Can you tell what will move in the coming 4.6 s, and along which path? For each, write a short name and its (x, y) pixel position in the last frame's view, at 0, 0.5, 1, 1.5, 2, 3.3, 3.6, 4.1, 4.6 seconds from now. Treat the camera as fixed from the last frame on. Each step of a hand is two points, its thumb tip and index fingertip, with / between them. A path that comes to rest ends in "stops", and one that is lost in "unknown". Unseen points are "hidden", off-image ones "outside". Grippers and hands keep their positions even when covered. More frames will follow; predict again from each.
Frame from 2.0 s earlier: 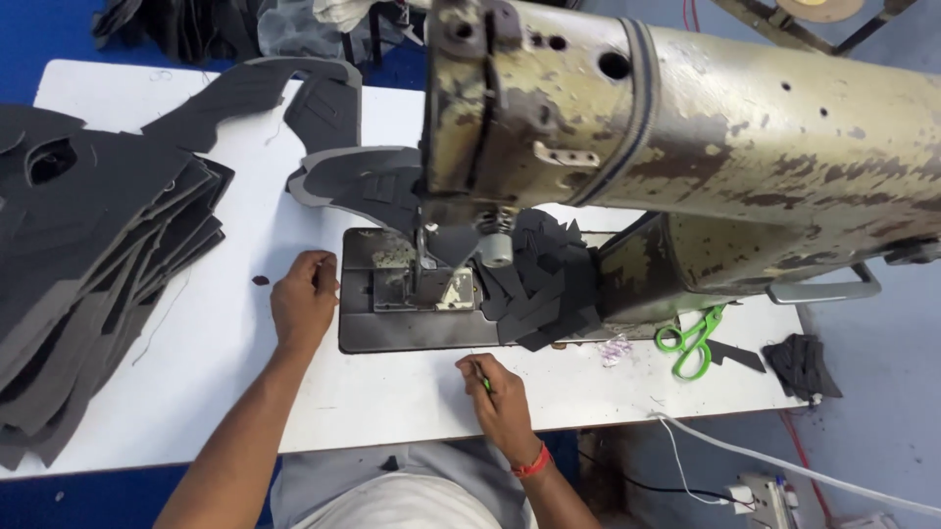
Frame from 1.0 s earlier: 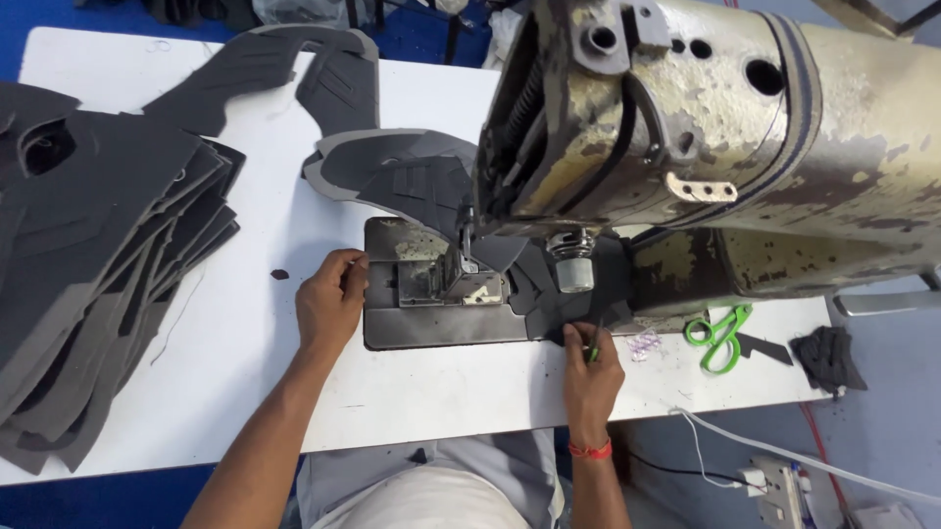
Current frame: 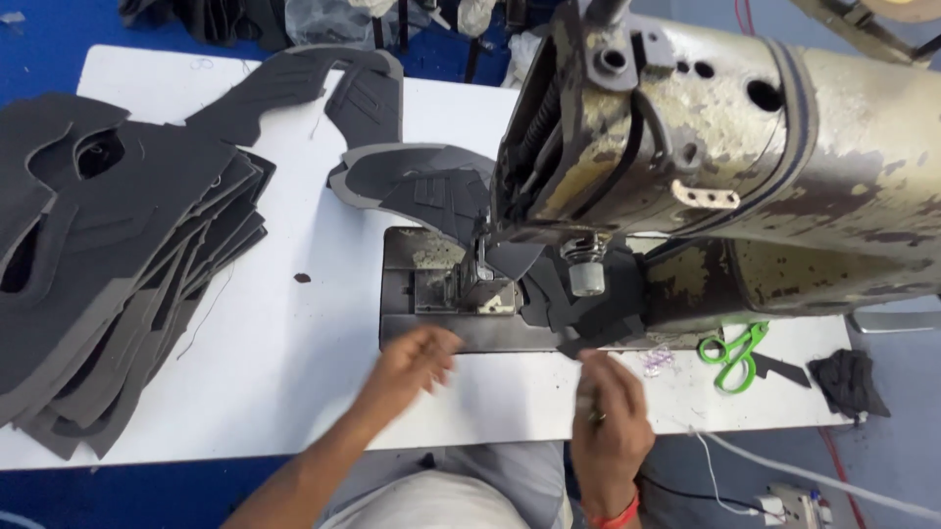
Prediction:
green thread snips: (595, 408) (520, 434) (542, 434) (633, 439) (546, 435) (546, 384) (535, 366) (538, 320) (540, 296)
dark grey shoe upper: (96, 228) (96, 228) (120, 231) (332, 283) (456, 372) (454, 373) (458, 367) (463, 342) (465, 323)
small black fabric patch: (578, 350) (472, 410) (501, 413) (596, 400) (501, 391) (463, 369) (474, 368) (474, 327) (476, 303)
left hand: (439, 344)/(446, 336) (415, 379)/(416, 368) (146, 241)/(102, 191) (293, 366)/(260, 360) (452, 392)/(459, 380) (452, 399)/(460, 361) (462, 402)/(463, 370) (467, 368)/(457, 357) (465, 345)/(456, 344)
right hand: (587, 384)/(589, 358) (480, 427)/(497, 401) (505, 431)/(511, 425) (591, 413)/(598, 408) (508, 418)/(529, 389) (508, 375)/(525, 343) (488, 362)/(537, 349) (483, 323)/(538, 307) (482, 300)/(538, 282)

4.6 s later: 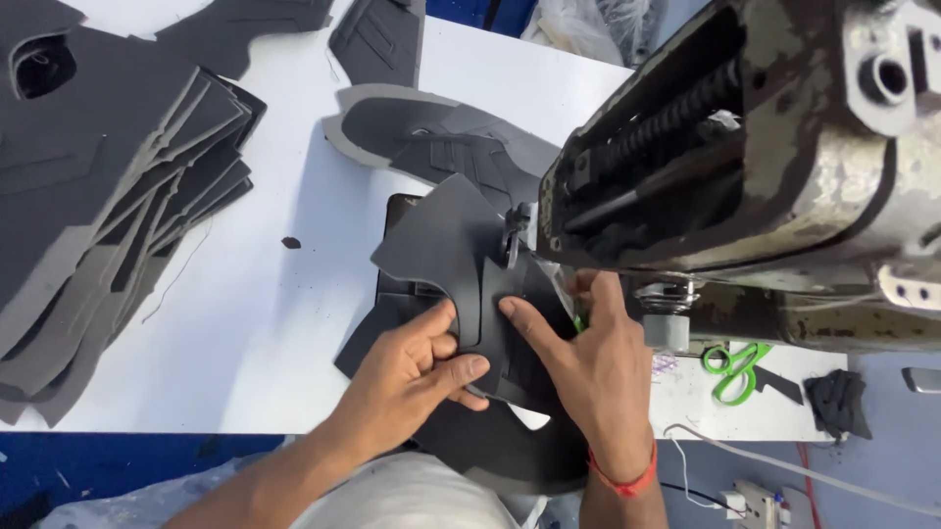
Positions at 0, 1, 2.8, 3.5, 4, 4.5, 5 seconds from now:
green thread snips: (573, 313) (602, 297) hidden (544, 367) (408, 298) (428, 324) (488, 338)
dark grey shoe upper: (444, 144) (444, 144) (421, 119) (332, 160) (280, 144) (287, 114) (307, 75)
dark grey shoe upper: (478, 323) (482, 281) (495, 241) (484, 235) stops
small black fabric patch: (500, 312) (499, 268) (471, 237) (433, 249) stops
left hand: (481, 357)/(469, 352) (486, 301)/(481, 285) (436, 213)/(402, 165) (386, 266)/(346, 233) (367, 258)/(297, 273) (409, 271)/(347, 249) (397, 286)/(352, 294)
right hand: (508, 309)/(571, 293) (564, 302)/(554, 269) (643, 265)/(650, 251) (511, 358)/(530, 342) (366, 291)/(415, 279) (371, 307)/(429, 286) (389, 295)/(431, 275)

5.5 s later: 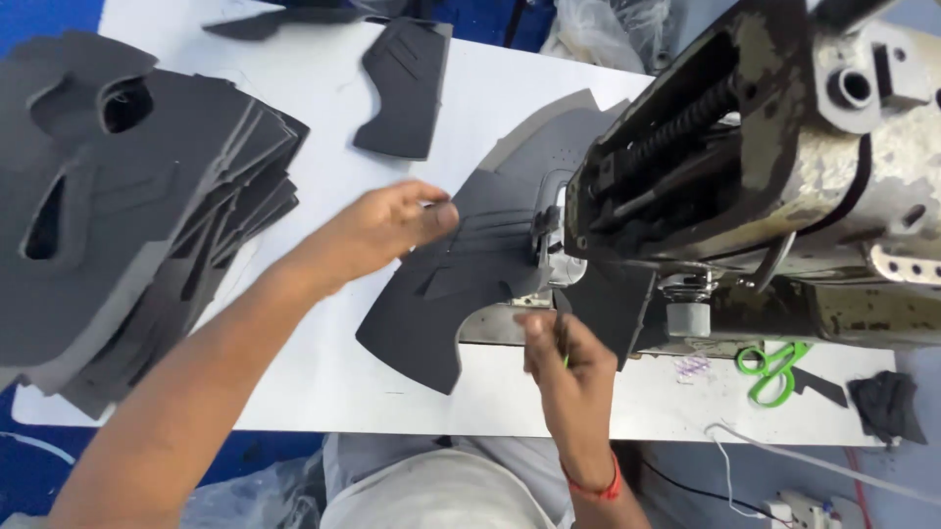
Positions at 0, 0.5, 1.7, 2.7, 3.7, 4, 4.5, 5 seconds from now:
green thread snips: (563, 347) (564, 305) (633, 288) (606, 308) (643, 299) (618, 318) (589, 342) (601, 375)
dark grey shoe upper: (507, 235) (500, 233) (480, 277) (504, 219) (494, 180) (489, 170) (472, 190) (472, 190)
dark grey shoe upper: (88, 213) (88, 213) (88, 213) (88, 213) (88, 213) (88, 213) (88, 213) (108, 230)
small black fabric patch: (478, 257) (483, 254) (554, 291) (549, 287) (522, 228) (522, 212) hidden hidden
left hand: (454, 223)/(440, 196) (472, 255)/(473, 242) (527, 283)/(511, 253) (514, 226)/(524, 155) (519, 242)/(521, 178) (522, 221)/(521, 161) (482, 235)/(464, 187) (171, 217)/(115, 162)
right hand: (522, 328)/(511, 328) (530, 285)/(514, 295) (585, 294)/(609, 262) (561, 294)/(602, 309) (597, 281)/(604, 270) (629, 276)/(605, 251) (568, 341)/(591, 340) (572, 367)/(587, 360)

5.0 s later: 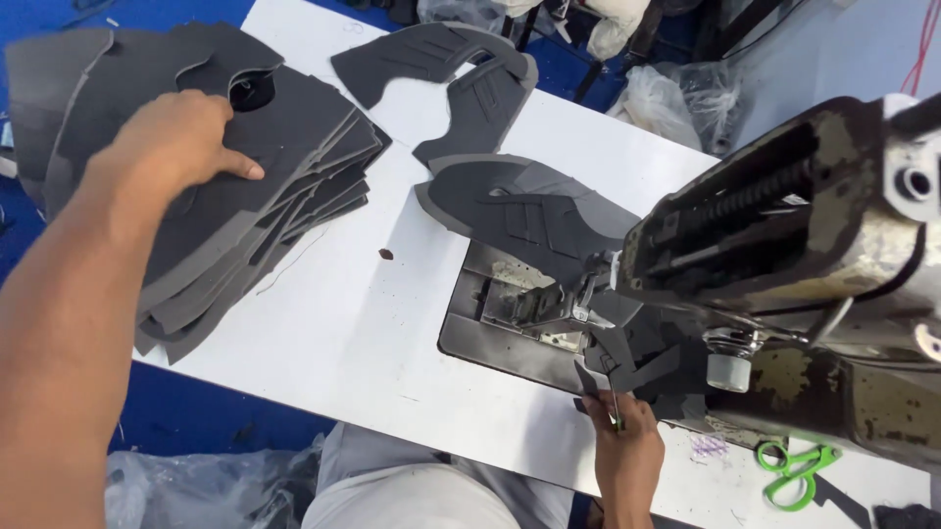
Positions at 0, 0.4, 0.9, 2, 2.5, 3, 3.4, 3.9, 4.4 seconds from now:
green thread snips: (615, 414) (657, 446) (673, 491) (584, 444) (625, 431) (630, 399) (633, 374) (648, 341) (667, 349)
dark grey shoe upper: (198, 176) (222, 132) (514, 397) (518, 417) (550, 414) (568, 395) (559, 365) (564, 324) (574, 300)
small black fabric patch: (587, 388) (637, 405) (627, 423) (543, 393) (543, 403) (568, 386) (572, 353) (580, 325) (584, 303)
left hand: (254, 177)/(221, 119) (233, 104)/(180, 83) (507, 404)/(486, 404) (525, 428)/(525, 417) (518, 428)/(489, 426) (543, 422)/(529, 405) (550, 396)/(514, 390) (562, 353)/(534, 352) (571, 335)/(561, 302)
right hand: (587, 401)/(603, 397) (620, 422)/(632, 418) (631, 454)/(665, 437) (540, 425)/(565, 397) (601, 404)/(623, 375) (573, 385)/(628, 386) (578, 358)/(635, 358) (587, 319)/(652, 319) (665, 362)/(620, 315)

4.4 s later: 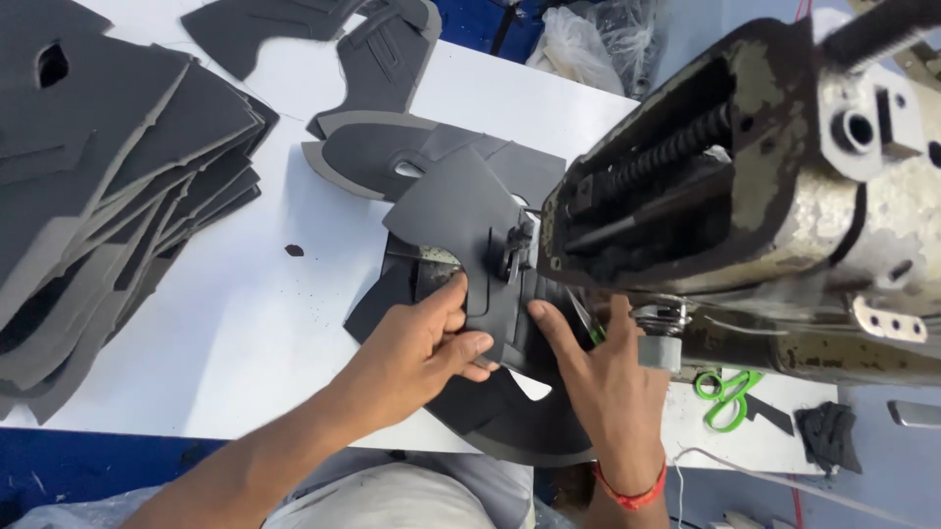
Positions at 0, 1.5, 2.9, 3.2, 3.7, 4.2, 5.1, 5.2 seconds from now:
green thread snips: (591, 326) hidden (564, 332) (574, 347) (531, 370) (399, 314) (460, 399) (510, 377)
dark grey shoe upper: (419, 154) (419, 154) (419, 154) (419, 154) (348, 203) (243, 159) (281, 57) (310, 65)
dark grey shoe upper: (478, 301) (500, 257) (477, 264) (466, 264) stops
small black fabric patch: (500, 294) (525, 194) (454, 282) (439, 287) stops
left hand: (486, 333)/(476, 296) (495, 240)/(492, 210) (405, 287)/(379, 243) (364, 309)/(372, 249) (393, 229)/(337, 224) (335, 225)/(234, 250) (407, 156)/(345, 97) (415, 215)/(378, 158)
right hand: (591, 339)/(540, 298) (585, 251)/(608, 212) (512, 307)/(519, 286) (529, 321)/(528, 299) (525, 367)/(534, 355) (356, 306)/(403, 299) (412, 380)/(438, 369) (456, 362)/(461, 359)

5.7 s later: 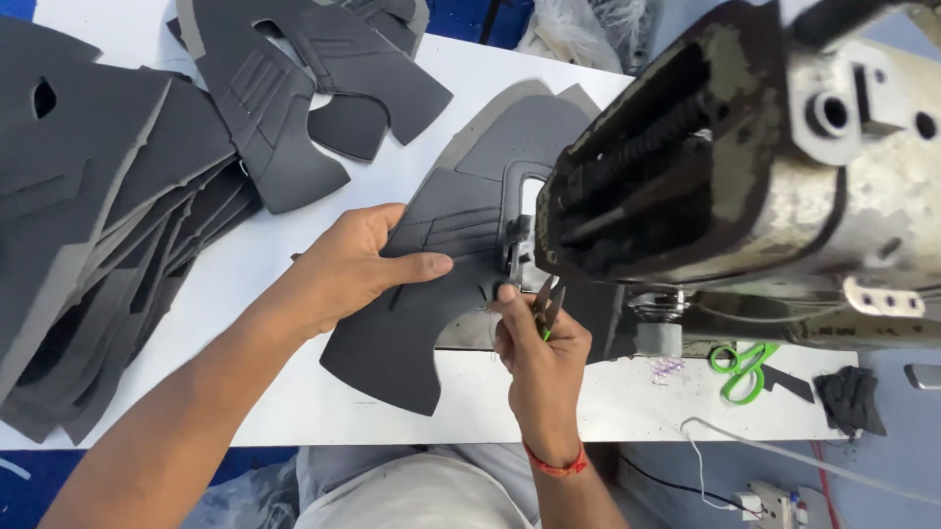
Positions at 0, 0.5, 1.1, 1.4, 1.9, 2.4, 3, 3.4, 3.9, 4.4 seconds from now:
green thread snips: (545, 313) (652, 377) (544, 347) (589, 310) (575, 311) (562, 312) (599, 349) (620, 319) hidden hidden
dark grey shoe upper: (473, 242) (446, 245) (457, 237) (445, 270) (463, 293) (457, 249) (465, 223) (470, 200) (472, 168) (450, 164)
small black fabric patch: (453, 272) (484, 298) (491, 296) (506, 299) (535, 300) (500, 306) (502, 280) (502, 250) (505, 219) hidden
left hand: (446, 266)/(449, 245) (467, 318)/(470, 298) (412, 202)/(349, 126) (494, 273)/(493, 234) (500, 290)/(488, 241) (503, 254)/(518, 247) (484, 303)/(489, 245) (487, 259)/(498, 205) (495, 216)/(500, 166) (460, 224)/(453, 184)
right hand: (508, 295)/(493, 307) (610, 327)/(617, 319) (509, 334)/(526, 289) (547, 304)/(574, 272) (567, 286)/(569, 253) (521, 301)/(567, 304) (552, 334)/(573, 325) (570, 296)/(583, 287) (606, 279)/(594, 254) (639, 321)/(643, 303)

